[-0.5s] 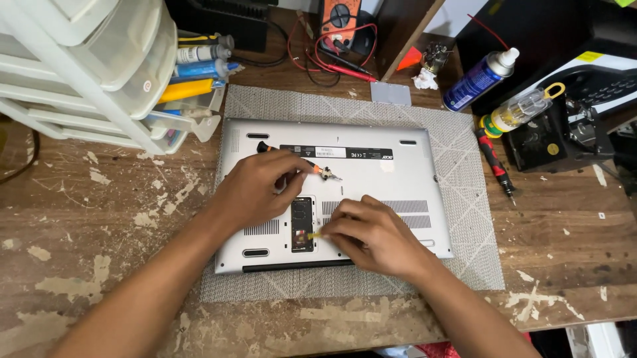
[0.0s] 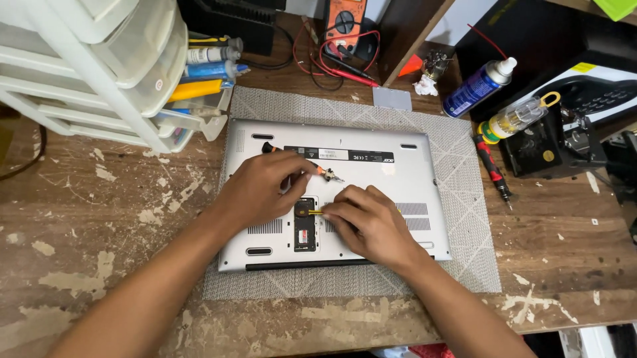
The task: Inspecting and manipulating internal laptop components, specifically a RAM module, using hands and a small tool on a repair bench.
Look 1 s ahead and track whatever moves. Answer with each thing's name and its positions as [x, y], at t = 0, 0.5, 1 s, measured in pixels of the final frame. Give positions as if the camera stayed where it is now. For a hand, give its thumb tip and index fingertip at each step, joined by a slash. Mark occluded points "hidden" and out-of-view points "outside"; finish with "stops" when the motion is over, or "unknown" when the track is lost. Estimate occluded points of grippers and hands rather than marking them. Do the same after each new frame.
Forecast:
small yellow-handled brush: [316, 213] [319, 212] [396, 159]
left hand: [306, 175]/[316, 174] [306, 176]/[317, 175] [326, 213]/[304, 231]
right hand: [328, 216]/[322, 217] [334, 216]/[329, 216] [406, 169]/[404, 166]

